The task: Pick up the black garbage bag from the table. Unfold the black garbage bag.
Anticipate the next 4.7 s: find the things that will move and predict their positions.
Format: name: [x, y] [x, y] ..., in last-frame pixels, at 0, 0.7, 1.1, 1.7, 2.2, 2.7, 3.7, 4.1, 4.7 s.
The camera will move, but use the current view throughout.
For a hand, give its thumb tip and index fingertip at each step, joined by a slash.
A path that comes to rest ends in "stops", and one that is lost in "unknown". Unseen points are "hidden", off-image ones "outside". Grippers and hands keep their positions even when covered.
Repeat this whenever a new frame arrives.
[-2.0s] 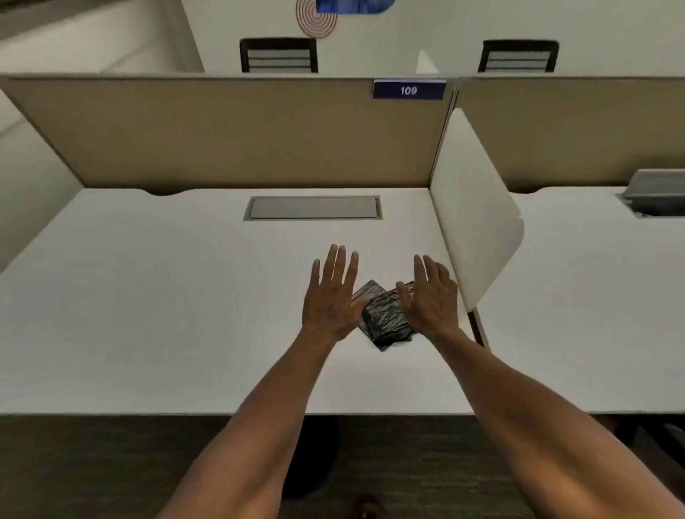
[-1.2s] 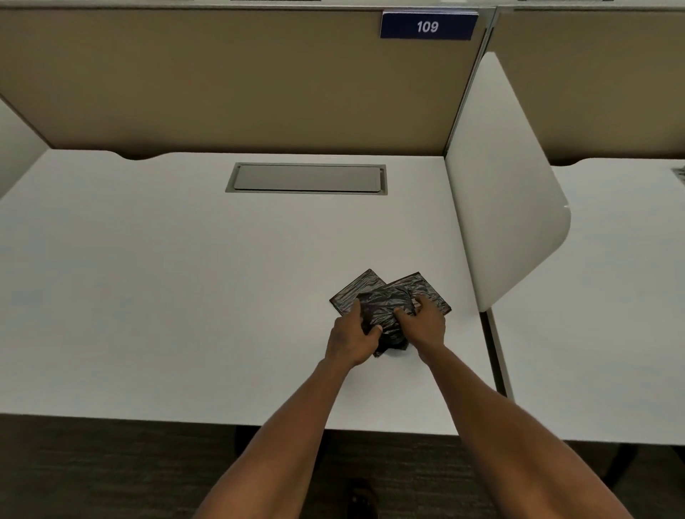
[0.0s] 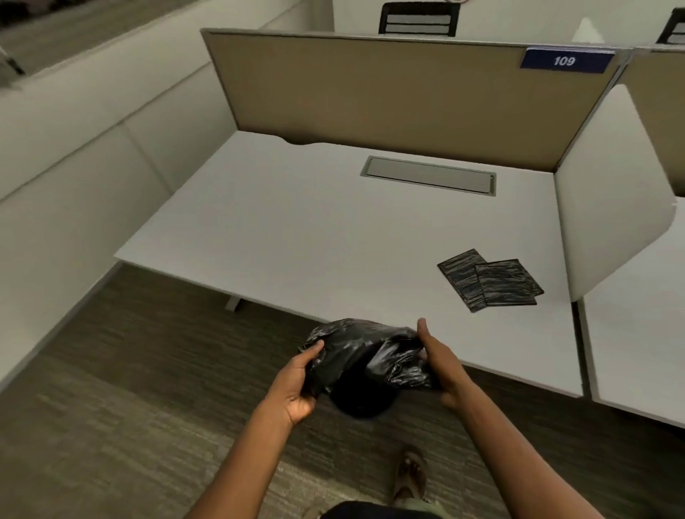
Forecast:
black garbage bag: [366, 351] [290, 385] [245, 463] [285, 431] [305, 431] [307, 512] [316, 447] [314, 453] [370, 464]
left hand: [332, 346]/[345, 349] [241, 368]/[260, 357] [274, 409]/[284, 382] [241, 403]/[239, 392] [227, 391]/[235, 391] [295, 421]/[298, 423] [250, 422]/[252, 420] [249, 408]/[252, 415] [297, 428]/[298, 400]
right hand: [413, 321]/[400, 340] [362, 443]/[360, 427] [261, 446]/[268, 411] [347, 417]/[335, 414] [395, 450]/[373, 442] [325, 437]/[328, 409] [388, 391]/[381, 396] [380, 448]/[370, 436] [376, 399]/[355, 392]

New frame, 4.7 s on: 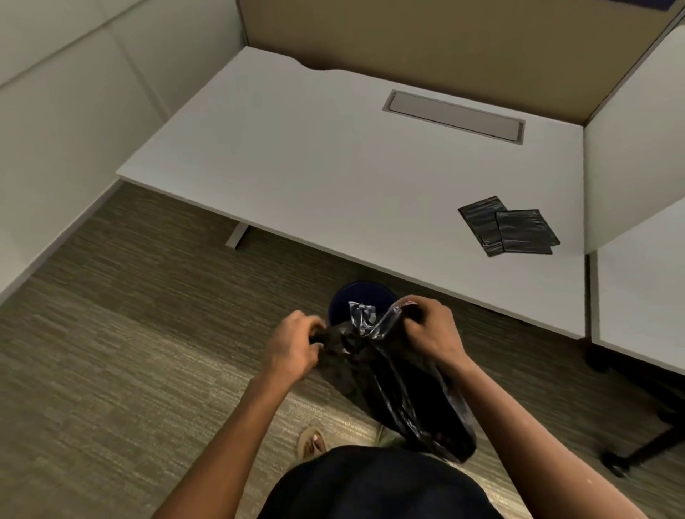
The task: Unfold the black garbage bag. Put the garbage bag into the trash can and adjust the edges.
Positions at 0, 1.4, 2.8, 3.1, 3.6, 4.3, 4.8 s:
black garbage bag: [396, 380] [384, 340] [365, 313] [361, 311] [360, 317] [363, 299] [361, 299]
left hand: [324, 346]/[325, 322] [321, 322]/[346, 323] [323, 316]/[320, 313] [328, 320]/[330, 318] [326, 318]/[322, 307] [324, 293]/[326, 294] [327, 287]/[327, 290]
right hand: [407, 322]/[387, 315] [412, 303]/[398, 288] [403, 296]/[409, 297] [393, 292]/[392, 291] [385, 289]/[384, 297] [393, 270]/[397, 280] [388, 271]/[390, 269]

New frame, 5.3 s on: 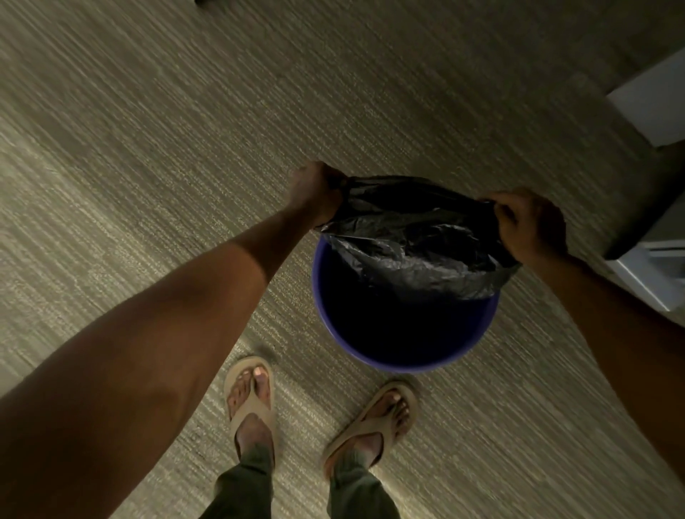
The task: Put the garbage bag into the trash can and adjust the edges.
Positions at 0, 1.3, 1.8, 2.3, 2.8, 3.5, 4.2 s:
black garbage bag: [417, 238] [407, 275] [406, 276] [405, 274] stops
left hand: [337, 183]/[344, 180] [340, 353]/[337, 333] [320, 384]/[337, 342] [316, 394]/[327, 359] [376, 354]/[380, 312] [358, 288]/[362, 255] [366, 296]/[375, 264]
right hand: [502, 205]/[485, 195] [471, 358]/[479, 339] [466, 389]/[461, 359] [462, 387]/[450, 357] [422, 281]/[415, 239] [407, 297]/[412, 263] [397, 316]/[406, 305]

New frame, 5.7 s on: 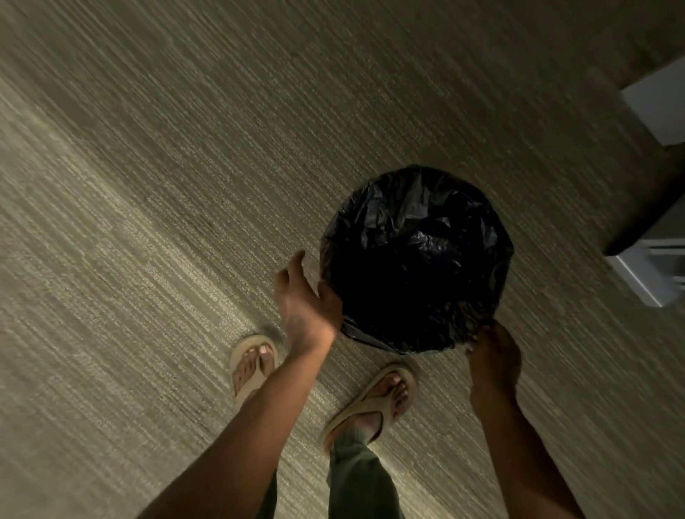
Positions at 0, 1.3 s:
black garbage bag: [415, 259] [213, 98]
round blue trash can: [415, 261] [218, 102]
left hand: [320, 280]/[301, 251] [135, 145]/[140, 142]
right hand: [480, 330]/[480, 317] [288, 135]/[292, 127]

